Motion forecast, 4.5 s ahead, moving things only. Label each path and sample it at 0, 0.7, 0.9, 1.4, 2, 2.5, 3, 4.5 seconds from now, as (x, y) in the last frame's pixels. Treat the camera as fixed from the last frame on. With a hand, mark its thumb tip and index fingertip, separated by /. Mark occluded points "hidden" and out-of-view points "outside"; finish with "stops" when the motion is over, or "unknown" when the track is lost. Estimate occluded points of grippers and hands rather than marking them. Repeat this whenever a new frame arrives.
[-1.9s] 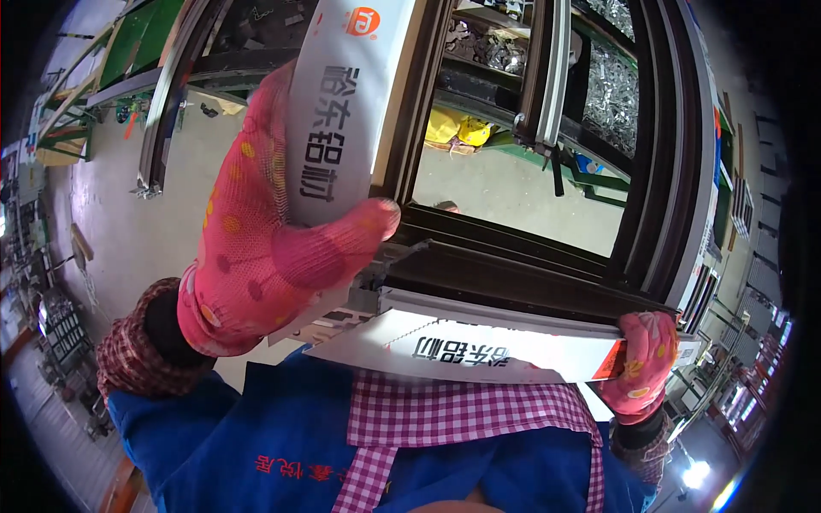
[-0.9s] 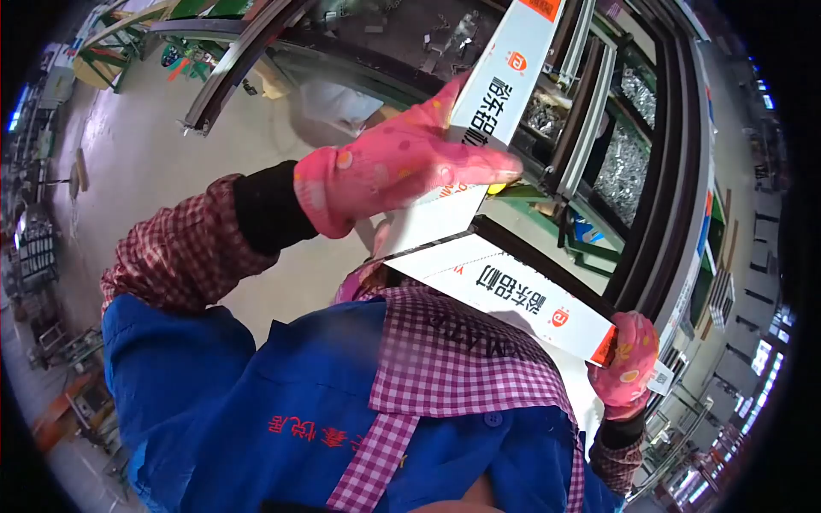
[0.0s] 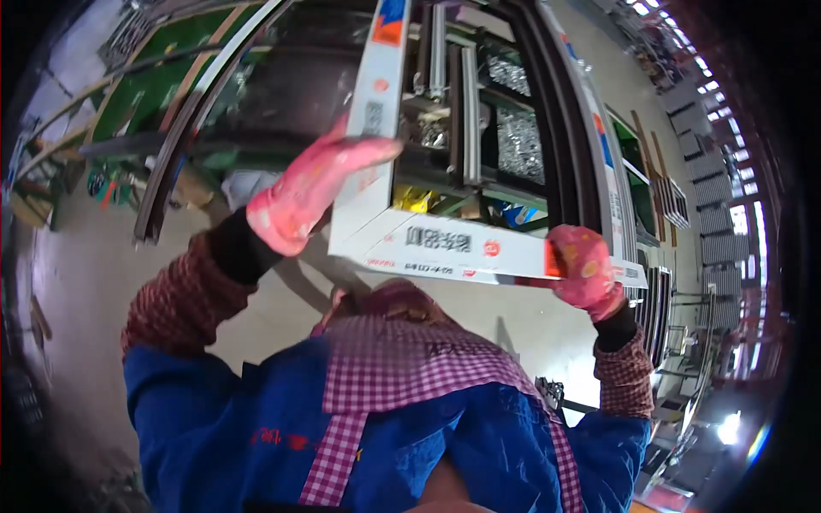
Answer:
short white-wrapped aluminium profile: (513, 254) (506, 262) (504, 260) (501, 263) (501, 262) (501, 263) hidden (537, 269)
left hand: (376, 169)/(398, 142) (366, 165)/(367, 138) (366, 165)/(370, 139) (355, 167)/(359, 141) (368, 193)/(377, 142) (363, 207)/(383, 142) (362, 173)/(361, 129) (318, 157)/(307, 112)
right hand: (551, 275)/(551, 238) (523, 284)/(536, 251) stops

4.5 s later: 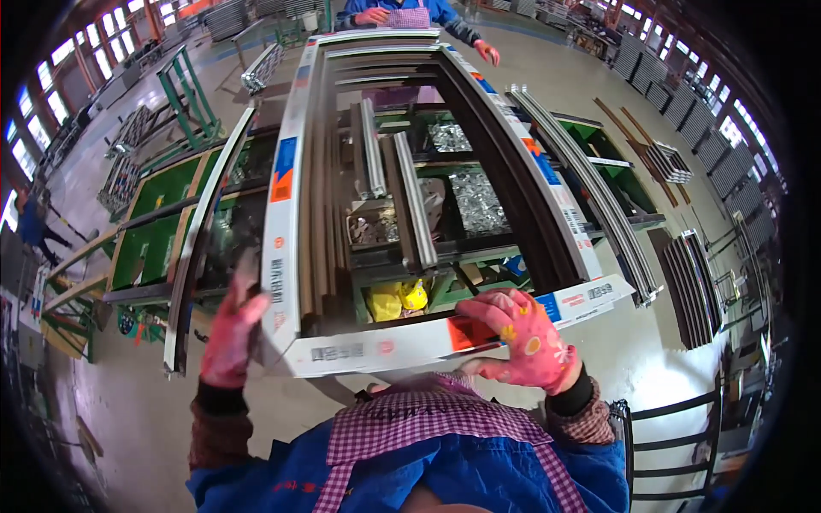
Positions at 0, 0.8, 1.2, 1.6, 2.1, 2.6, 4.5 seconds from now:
short white-wrapped aluminium profile: (462, 336) (531, 317) (531, 313) (507, 318) (510, 321) (517, 324) (523, 321)
long white-wrapped aluminium profile: (575, 173) (561, 163) (554, 187) (589, 201) (552, 199) (553, 208) (552, 201)
left hand: (256, 301)/(245, 266) (537, 329)/(549, 275) (532, 325)/(542, 274) (510, 331)/(521, 290) (515, 336)/(524, 294) (519, 332)/(530, 298) (523, 336)/(533, 290)
right hand: (477, 368)/(478, 305) (601, 244)/(615, 235) (590, 262)/(581, 265) (607, 210)/(597, 212) (592, 192)/(576, 192) (587, 192)/(573, 192) (578, 217)/(572, 199)

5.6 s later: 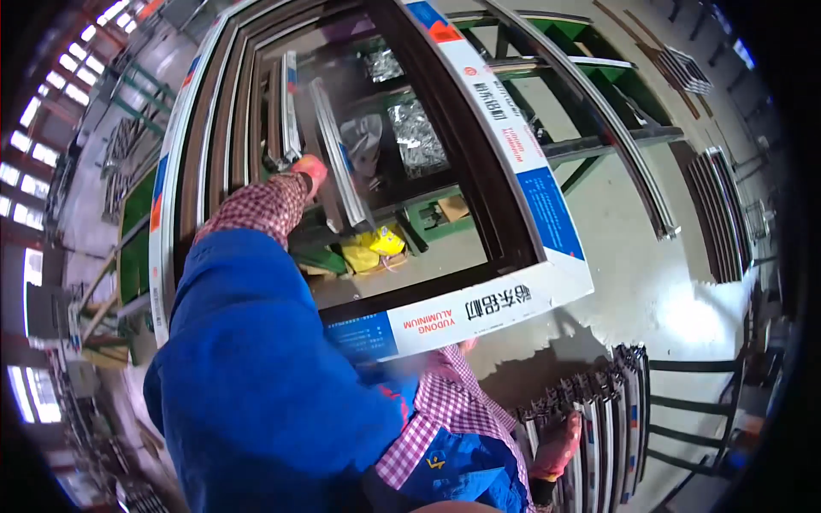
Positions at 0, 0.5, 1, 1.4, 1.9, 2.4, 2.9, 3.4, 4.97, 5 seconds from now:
short white-wrapped aluminium profile: (333, 154) (306, 76) (235, 400) (258, 233) (350, 295) (347, 299) (351, 311) (363, 305) (378, 347) (381, 346)
long white-wrapped aluminium profile: hidden hidden (104, 452) (104, 452) (128, 278) (112, 299) (116, 270) (135, 251) (187, 210) (190, 209)
left hand: (306, 187)/(310, 180) (262, 105)/(286, 104) (156, 464)/(153, 453) (104, 316)/(110, 297) (171, 322)/(172, 326) (178, 332)/(179, 327) (129, 338)/(139, 311) (140, 323)/(144, 306) (152, 319)/(144, 295) (158, 322)/(148, 296)
right hand: (580, 413)/(569, 412) (629, 334)/(638, 312) (227, 432)/(89, 416) (292, 349)/(270, 303) (334, 373)/(311, 334) (354, 371)/(307, 326) (371, 370)/(320, 334) (382, 362)/(335, 326) (330, 378)/(327, 326) (333, 377)/(329, 325)

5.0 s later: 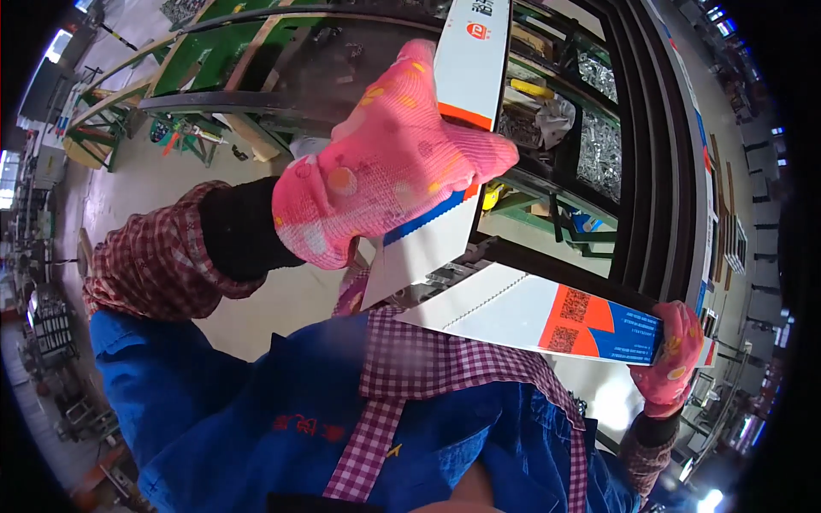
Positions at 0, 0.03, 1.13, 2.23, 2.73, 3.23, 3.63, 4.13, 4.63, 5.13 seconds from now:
short white-wrapped aluminium profile: (571, 318) (571, 318) (598, 316) (559, 386) (553, 379) (544, 336) (533, 263) (614, 275) (604, 276) (617, 281)
long white-wrapped aluminium profile: (472, 51) (472, 53) (492, 62) (395, 115) (422, 106) (436, 78) (706, 160) (763, 379) hidden hidden
long white-wrapped aluminium profile: hidden hidden hidden hidden hidden hidden (730, 414) (730, 414) (741, 325) (714, 277)
left hand: (494, 164)/(465, 107) (490, 174)/(468, 115) (374, 289)/(411, 232) (341, 341)/(396, 179) (363, 338)/(422, 179) (390, 289)/(413, 162) (174, 246)/(188, 160) (654, 320)/(660, 232) (650, 245)/(634, 219) (658, 257)/(648, 228)
right hand: (625, 344)/(660, 313) (626, 344)/(661, 313) (634, 343)/(664, 313) (624, 358)/(660, 323) (617, 363)/(653, 317) (621, 344)/(652, 306) (702, 373)/(737, 314) (685, 336)/(685, 338) (672, 326)/(673, 329) (652, 312)/(640, 310)

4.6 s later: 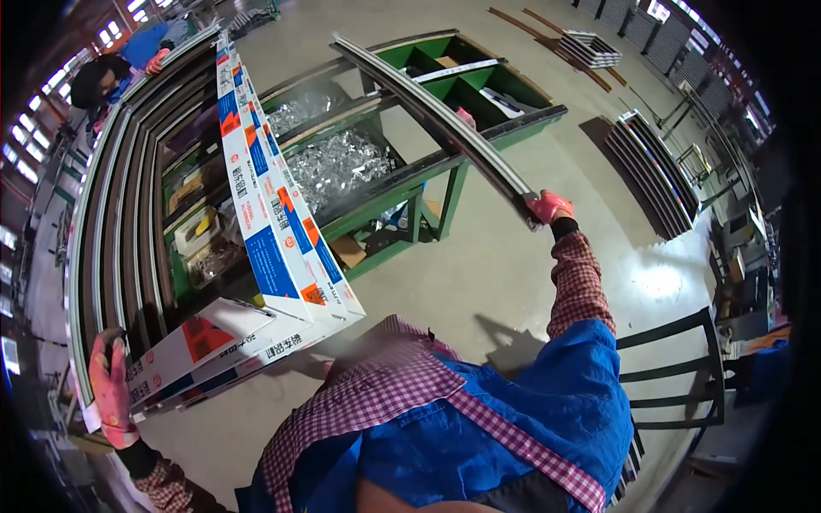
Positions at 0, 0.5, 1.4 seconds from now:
long white-wrapped aluminium profile: (80, 218) (65, 231) (64, 254)
long white-wrapped aluminium profile: (436, 115) (405, 135) (381, 134)
right hand: (527, 202)/(540, 199) (469, 231)/(467, 240) (444, 238)/(464, 233)

